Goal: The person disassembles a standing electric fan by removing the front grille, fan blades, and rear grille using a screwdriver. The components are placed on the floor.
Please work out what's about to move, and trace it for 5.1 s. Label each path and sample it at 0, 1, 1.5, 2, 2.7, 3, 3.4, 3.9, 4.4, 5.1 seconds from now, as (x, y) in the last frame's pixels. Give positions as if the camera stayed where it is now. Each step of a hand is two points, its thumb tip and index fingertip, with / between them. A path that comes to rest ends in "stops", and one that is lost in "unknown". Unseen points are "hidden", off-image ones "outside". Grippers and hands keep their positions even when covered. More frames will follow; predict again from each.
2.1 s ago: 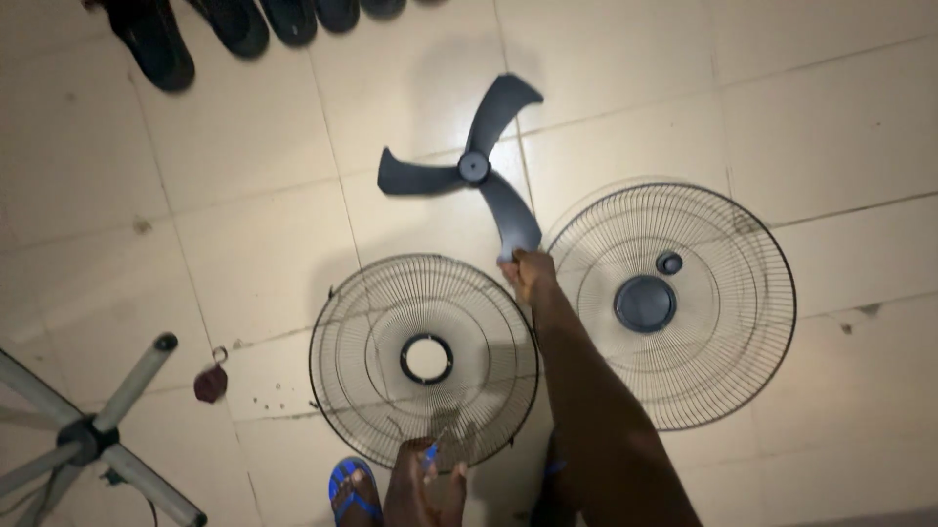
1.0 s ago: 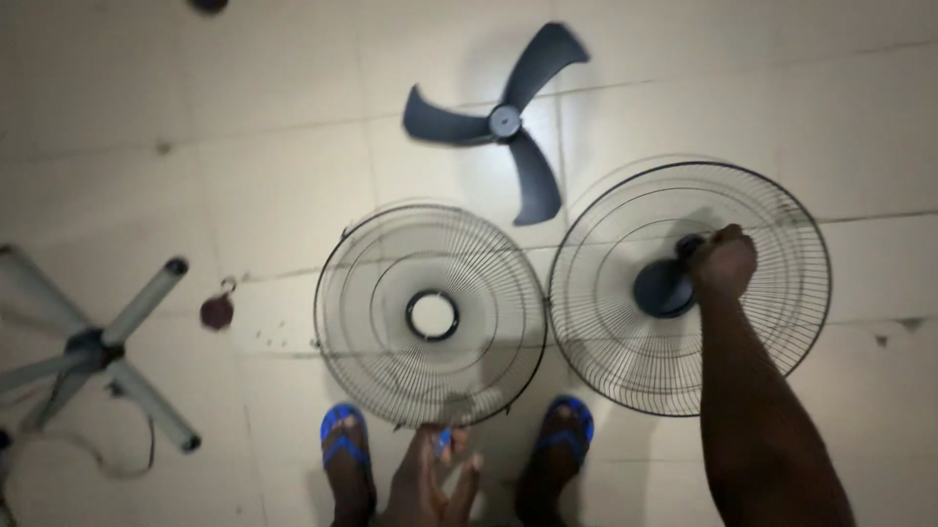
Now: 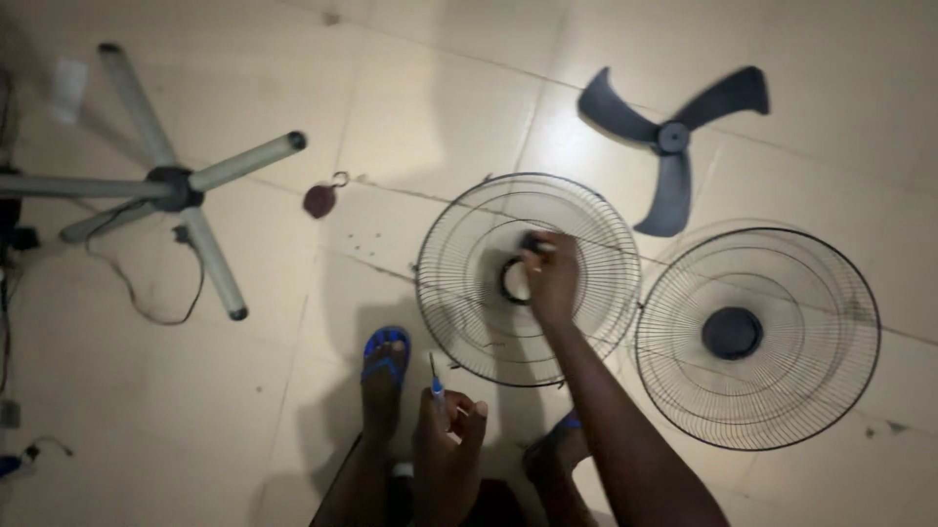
small round black blade cap: (533, 244) (380, 205) stops
blue-handled screwdriver: (437, 386) (185, 365) hidden hidden hidden hidden hidden hidden hidden hidden
left hand: (480, 408)/(462, 413) (206, 400)/(187, 367) unknown
right hand: (529, 257)/(541, 240) (209, 263)/(249, 273) unknown

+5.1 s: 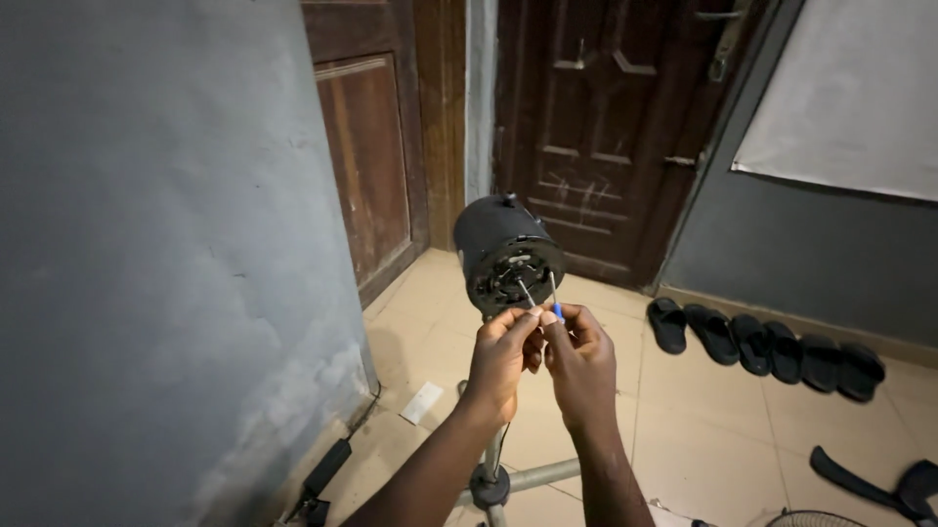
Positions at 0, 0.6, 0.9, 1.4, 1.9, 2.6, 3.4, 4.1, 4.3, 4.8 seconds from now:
blue-handled screwdriver: (557, 309) (561, 320) (560, 325) (575, 328) (570, 330) (569, 334) (560, 339) (569, 333) (575, 332) (598, 368)
left hand: (533, 311)/(544, 322) (532, 307)/(546, 318) (531, 309)/(540, 322) (532, 313)/(544, 325) (534, 315)/(551, 318) (529, 314)/(545, 322) (528, 309)/(543, 316) (517, 308)/(539, 318) (512, 309)/(540, 311) (513, 380)/(527, 387)
right hand: (548, 315)/(540, 313) (549, 316)/(558, 326) (548, 318)/(554, 331) (551, 323)/(552, 342) (549, 331)/(559, 353) (553, 329)/(561, 351) (543, 339)/(554, 343) (562, 344)/(564, 337) (572, 351)/(574, 330) (617, 371)/(610, 380)

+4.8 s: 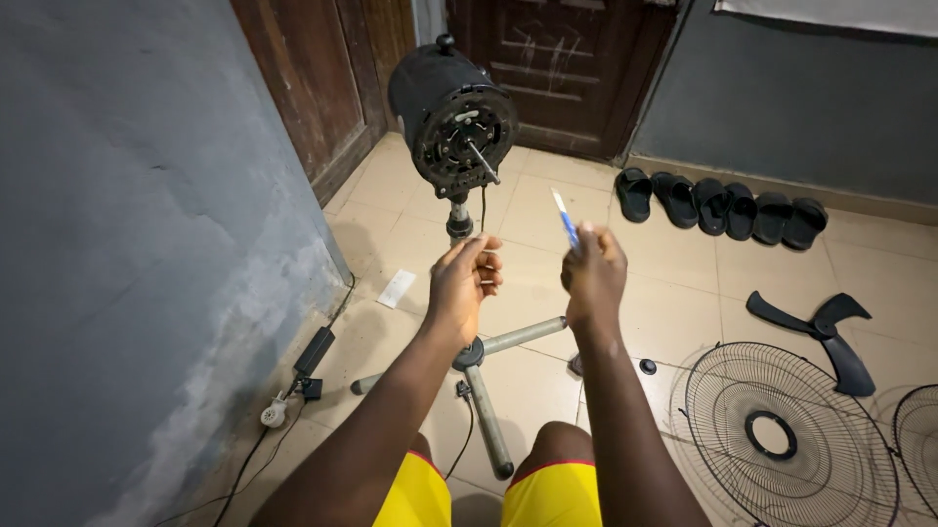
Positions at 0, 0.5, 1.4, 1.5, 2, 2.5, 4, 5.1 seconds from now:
blue-handled screwdriver: (566, 221) (605, 175) (628, 426) (626, 426) (616, 446) (620, 432) (646, 404) (646, 404)
left hand: (480, 236)/(495, 243) (509, 250)/(536, 257) (619, 379)/(631, 391) (625, 386)/(635, 399) (639, 394)/(645, 404) (638, 394)/(642, 402) (516, 287)/(537, 290) (478, 243)/(487, 245)
right hand: (585, 222)/(577, 231) (607, 215)/(604, 193) (624, 447)/(621, 443) (625, 451)/(620, 447) (615, 464)/(607, 461) (620, 455)/(615, 454) (575, 278)/(548, 276) (537, 151)/(567, 121)

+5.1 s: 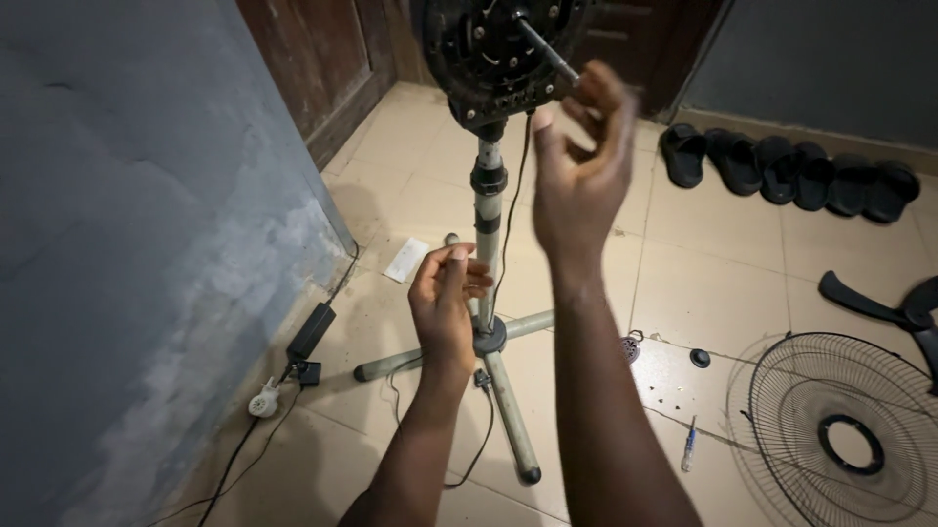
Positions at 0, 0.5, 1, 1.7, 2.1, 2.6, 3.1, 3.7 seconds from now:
left hand: (460, 252)/(474, 252) (476, 122)/(406, 94) (490, 112)/(386, 61) (513, 106)/(552, 112) (521, 120)/(548, 135) (502, 130)/(521, 150) (516, 151)/(508, 136) (607, 178)/(597, 134)
right hand: (541, 122)/(588, 74) (582, 95)/(592, 65) (581, 88)/(579, 100) (563, 112)/(578, 110) (574, 88)/(596, 107) (542, 84)/(584, 108) (550, 86)/(565, 97) (679, 153)/(644, 148)

